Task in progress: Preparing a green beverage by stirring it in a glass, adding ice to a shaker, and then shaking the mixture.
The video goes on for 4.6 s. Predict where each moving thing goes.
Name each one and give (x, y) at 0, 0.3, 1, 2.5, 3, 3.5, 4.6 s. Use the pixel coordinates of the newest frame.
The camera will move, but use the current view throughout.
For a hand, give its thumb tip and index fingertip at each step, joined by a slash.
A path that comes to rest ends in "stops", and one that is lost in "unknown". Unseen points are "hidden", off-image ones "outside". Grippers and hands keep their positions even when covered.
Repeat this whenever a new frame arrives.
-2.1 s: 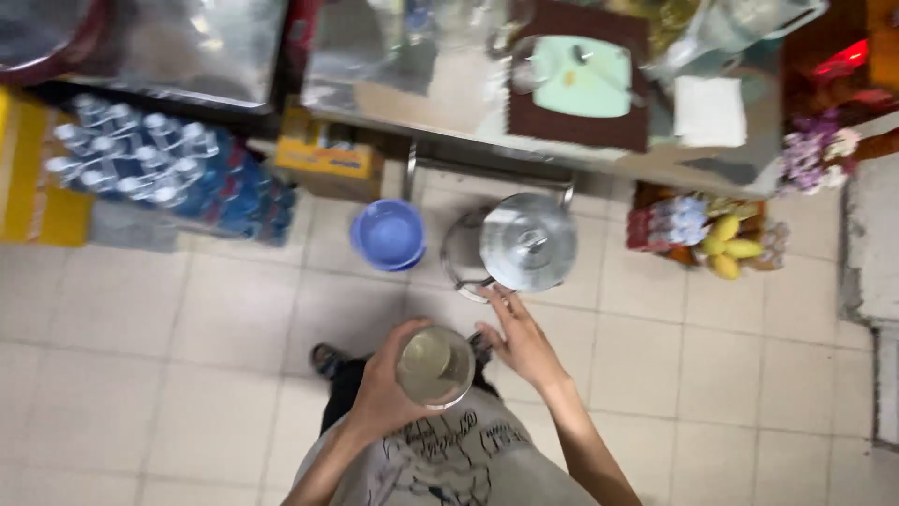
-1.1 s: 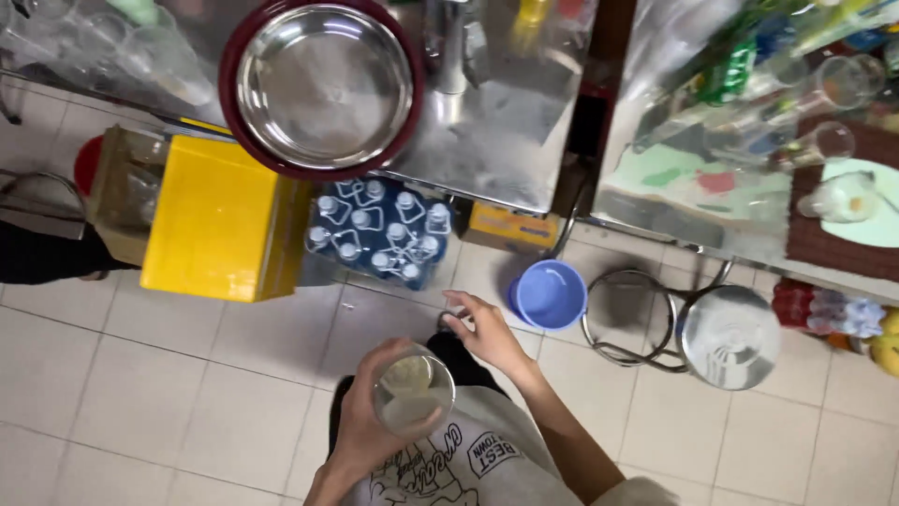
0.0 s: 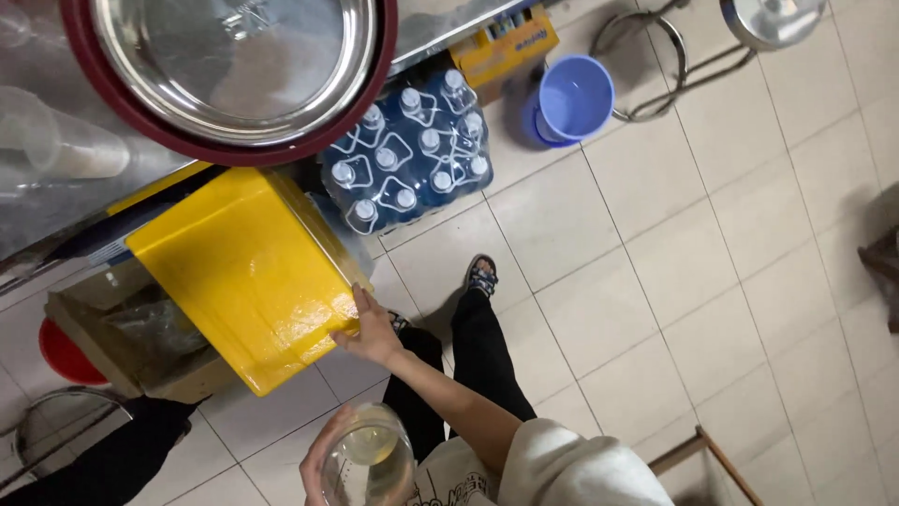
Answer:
clear drinking glass: (367, 455) (364, 444) (367, 439) (397, 439) (270, 446) (217, 457) (192, 468)
yellow cooler lid: (246, 278) (240, 274) (330, 220) (411, 160) stops
translucent plastic ice scoop cup: hidden hidden hidden (317, 315) hidden hidden (288, 309)
left hand: (333, 448)/(348, 414) (411, 448)/(333, 400) (413, 448)/(340, 397) (448, 452)/(364, 406) (305, 432)/(249, 409) (264, 451)/(198, 423) (241, 465)/(174, 431)
right hand: (329, 333)/(356, 283) (330, 331)/(350, 294) (410, 290)/(411, 283) (389, 323)/(387, 317) (294, 338)/(270, 296) (298, 313)/(266, 306) (301, 329)/(307, 338)

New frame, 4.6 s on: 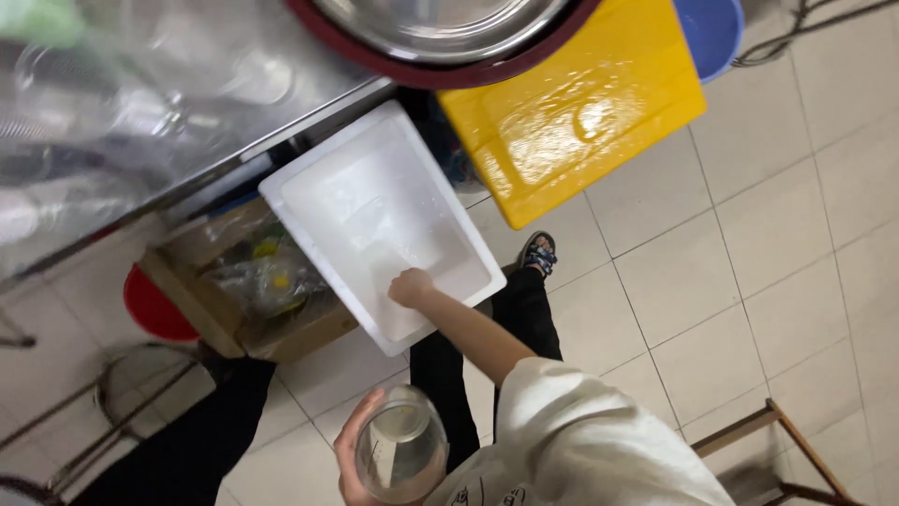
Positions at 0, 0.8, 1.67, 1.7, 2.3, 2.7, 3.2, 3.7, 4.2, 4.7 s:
clear drinking glass: (400, 443) (469, 322) (540, 254) (535, 257) (421, 369) (409, 385) (405, 358) (383, 355) (357, 418) (392, 321)
translucent plastic ice scoop cup: (389, 270) (536, 237) (595, 187) (594, 189) (432, 267) (398, 241) (390, 187) (385, 171) (373, 187) (442, 239)
left hand: (449, 441)/(373, 401) (503, 350)/(449, 283) (588, 291)/(527, 209) (583, 290)/(520, 210) (461, 392)/(398, 336) (453, 402)/(389, 347) (453, 359)/(384, 326) (427, 359)/(363, 326) (172, 367)/(182, 360) (436, 343)/(372, 290)
right hand: (406, 290)/(411, 301) (584, 281)/(570, 214) (630, 276)/(600, 276) (624, 273)/(598, 271) (458, 271)/(449, 246) (410, 223)/(431, 226) (375, 199)/(414, 184) (377, 162)/(415, 157) (377, 183)/(388, 148) (433, 259)/(467, 208)

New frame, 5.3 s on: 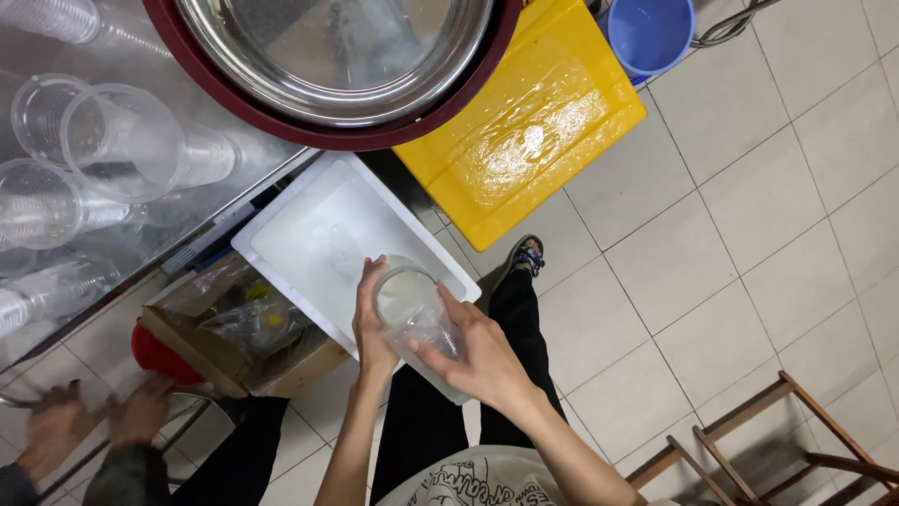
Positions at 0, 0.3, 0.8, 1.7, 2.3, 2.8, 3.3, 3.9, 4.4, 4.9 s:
clear drinking glass: (405, 299) (399, 297) (362, 341) (450, 375) (482, 376) (664, 341) outside outside outside outside
yellow cooler lid: (523, 124) (523, 124) (523, 124) (436, 234) (439, 244) (532, 271) (532, 271) hidden hidden hidden
translucent plastic ice scoop cup: (433, 344) (429, 343) (410, 287) hidden hidden hidden hidden hidden hidden hidden
left hand: (425, 318)/(386, 267) (418, 316)/(378, 273) (402, 342)/(335, 316) (495, 392)/(424, 339) (521, 392)/(461, 336) (695, 363)/(655, 277) outside outside outside outside
right hand: (414, 345)/(438, 287) (412, 339)/(437, 269) (413, 298)/(429, 256) (490, 327)/(479, 317) (448, 273)/(446, 238) (579, 283)/(579, 250) outside outside outside outside

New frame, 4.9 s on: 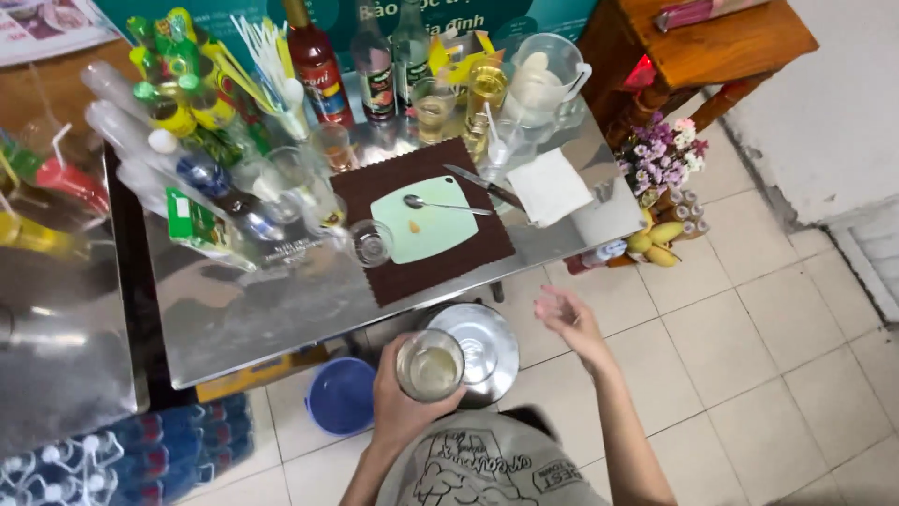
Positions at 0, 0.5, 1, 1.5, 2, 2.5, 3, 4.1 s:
clear drinking glass: (430, 365) (388, 282) (439, 216) (446, 212) (475, 248) (483, 234) (481, 235) (459, 242)
plastic cup of tea with tea bag: (433, 108) (433, 108) (429, 113) (448, 128) (515, 158) (514, 189) (509, 196) (464, 175)
left hand: (461, 392)/(414, 340) (425, 303)/(375, 259) (469, 231)/(421, 202) (472, 233)/(430, 193) (494, 273)/(467, 224) (503, 258)/(470, 211) (502, 257)/(470, 213) (482, 256)/(446, 221)
right hand: (542, 321)/(539, 291) (451, 183)/(459, 161) (417, 129)/(438, 100) (435, 135)/(458, 112) (489, 172)/(521, 150) (488, 203)/(517, 168) (487, 197)/(530, 183) (441, 192)/(473, 155)

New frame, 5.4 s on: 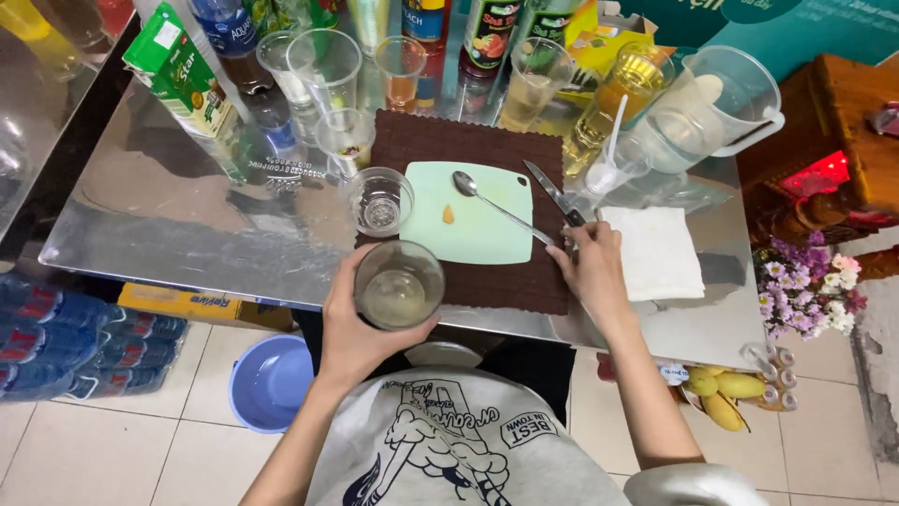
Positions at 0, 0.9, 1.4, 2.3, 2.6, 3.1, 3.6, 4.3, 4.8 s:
clear drinking glass: (398, 287) (486, 223) (494, 211) (503, 204) stops
long metal spoon: (503, 211) (536, 228) (643, 206) (513, 195) (512, 201) (504, 193) (513, 192) (503, 204) (512, 200)
small empty clear plastic cup: (379, 202) (379, 202) (379, 202) (385, 244) (380, 256) (380, 226) (376, 201) stops
left hand: (435, 319)/(379, 244) (509, 258)/(482, 181) (511, 245)/(491, 174) (439, 288)/(423, 297) (425, 283)/(405, 275) (418, 256)/(398, 218) (430, 273)/(403, 261) (385, 301)/(352, 287) (385, 295)/(355, 287)
right hand: (553, 249)/(564, 237) (540, 241)/(547, 228) (687, 217)/(691, 214) (518, 181)/(513, 190) (518, 180)/(515, 187) (515, 176)/(513, 185) (525, 176)/(517, 179) (520, 186)/(512, 192) (526, 181)/(518, 191)

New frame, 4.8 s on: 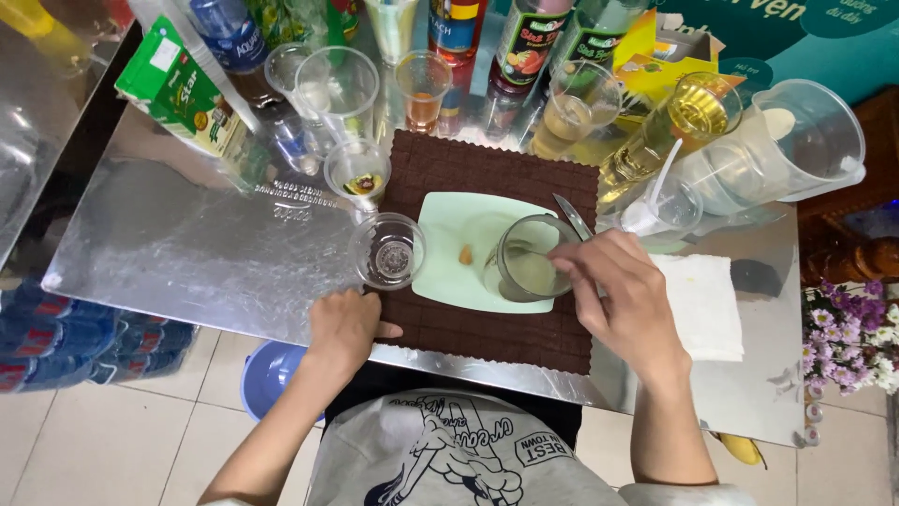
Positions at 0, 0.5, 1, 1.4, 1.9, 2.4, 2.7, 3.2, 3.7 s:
long metal spoon: (539, 256) (535, 266) (533, 273) (526, 257) (535, 261) (535, 277) (528, 275) (512, 283) (512, 283)
left hand: (396, 334)/(365, 322) (391, 334)/(355, 327) (469, 349)/(431, 355) (552, 319)/(523, 210) (569, 315)/(545, 219) (568, 314)/(545, 217) (575, 319)/(539, 222) (654, 348)/(649, 312) (680, 331)/(690, 304)
right hand: (559, 259)/(548, 267) (566, 271)/(553, 276) (571, 270)/(557, 272) (574, 266)/(556, 266) (576, 256)/(563, 258) (571, 260)/(559, 261) (573, 258)/(566, 253) (697, 325)/(706, 322) (674, 338)/(682, 335)

